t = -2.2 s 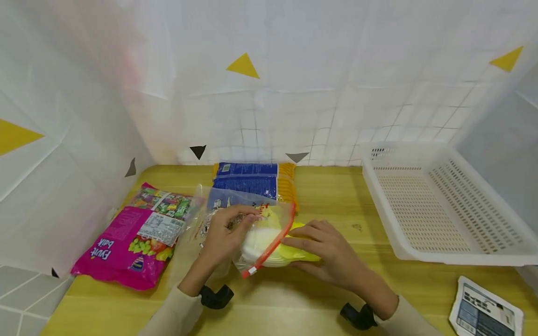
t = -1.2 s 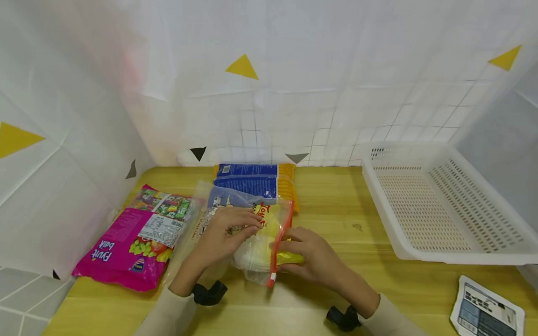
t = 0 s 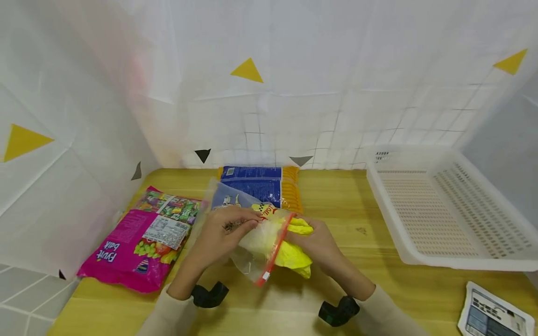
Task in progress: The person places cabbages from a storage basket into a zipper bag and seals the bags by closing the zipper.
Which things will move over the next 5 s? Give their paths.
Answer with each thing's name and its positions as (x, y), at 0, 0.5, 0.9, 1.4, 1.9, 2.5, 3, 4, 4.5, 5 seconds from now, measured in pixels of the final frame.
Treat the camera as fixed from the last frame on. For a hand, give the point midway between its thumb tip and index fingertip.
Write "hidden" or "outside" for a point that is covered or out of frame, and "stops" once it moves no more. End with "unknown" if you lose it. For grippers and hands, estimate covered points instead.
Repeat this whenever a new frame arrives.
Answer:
clear Toy Story zipper bag: (237, 233) (244, 232) (244, 235) (237, 229) (238, 232) (240, 236) (241, 236) (263, 255) (291, 264) (290, 265)
yellow and white napa cabbage: (277, 245) (269, 244) (277, 242) (257, 241) (257, 240) (267, 239) (270, 240) (292, 237) (309, 238) (311, 239)
yellow and white napa cabbage: (248, 219) (250, 216) (249, 218) (239, 217) (236, 218) (236, 217) (237, 217) (249, 242) (271, 255) (272, 256)
left hand: (266, 224) (274, 226) (274, 223) (270, 218) (274, 218) (276, 221) (276, 218) (246, 206) (238, 212) (263, 211)
right hand: (287, 229) (281, 243) (295, 240) (279, 243) (276, 238) (309, 243) (299, 268) (325, 240) (338, 228) (341, 230)

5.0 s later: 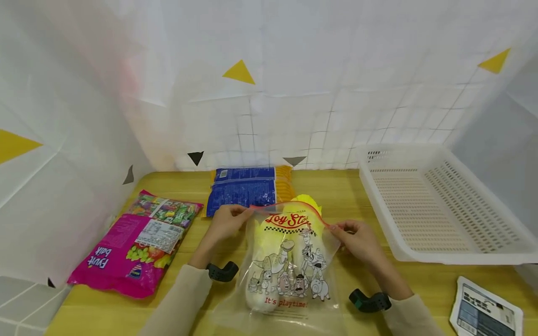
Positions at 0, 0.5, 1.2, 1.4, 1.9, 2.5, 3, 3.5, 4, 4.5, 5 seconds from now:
clear Toy Story zipper bag: (286, 266) (285, 254) (288, 212) (287, 214) (278, 217) (265, 225) (270, 226) (267, 224) (263, 227) stops
yellow and white napa cabbage: (306, 239) (302, 223) (308, 190) (310, 205) (301, 213) (291, 222) (298, 222) (297, 225) (293, 228) stops
yellow and white napa cabbage: (267, 257) (268, 247) (263, 218) (259, 220) (249, 219) (239, 227) (236, 223) (235, 223) (236, 229) (237, 238) (237, 238)
left hand: (258, 212) (245, 194) (227, 167) (222, 165) (218, 174) (207, 176) (317, 184) (334, 193) (318, 192) (298, 192) (281, 192)
right hand: (336, 229) (341, 201) (359, 161) (367, 163) (358, 180) (343, 192) (340, 193) (339, 196) (337, 195) (341, 195) (342, 192)

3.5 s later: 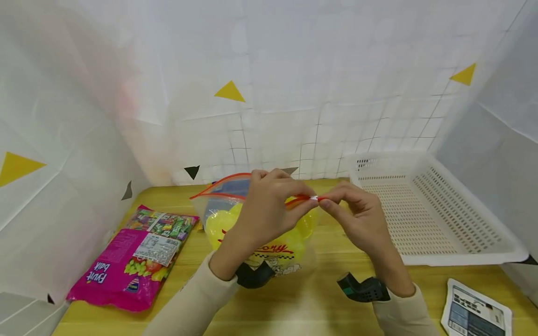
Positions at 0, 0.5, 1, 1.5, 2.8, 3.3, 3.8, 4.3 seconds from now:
clear Toy Story zipper bag: (259, 233) (256, 236) (254, 238) (255, 238) (276, 233) (279, 232) (277, 230) (249, 225)
yellow and white napa cabbage: (288, 233) (283, 236) (282, 236) (282, 235) (300, 229) (304, 228) (301, 228) (264, 232)
yellow and white napa cabbage: (229, 233) (229, 239) (231, 248) (231, 248) (248, 240) (251, 238) (249, 234) (230, 217)
left hand: (321, 202) (306, 202) (287, 202) (271, 202) (219, 201) (219, 197) (225, 199) (229, 160)
right hand: (326, 205) (325, 203) (328, 203) (329, 201) (352, 192) (357, 191) (355, 198) (323, 217)

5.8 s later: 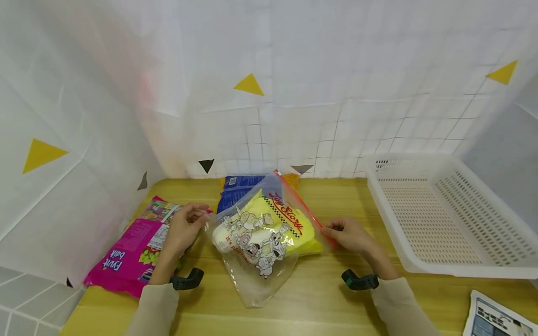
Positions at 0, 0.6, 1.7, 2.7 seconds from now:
clear Toy Story zipper bag: (264, 237) (274, 249) (279, 263) (281, 269)
yellow and white napa cabbage: (284, 245) (288, 257) (292, 271) (293, 277)
yellow and white napa cabbage: (250, 222) (260, 227) (266, 236) (268, 239)
left hand: (213, 211) (231, 211) (243, 224) (239, 225)

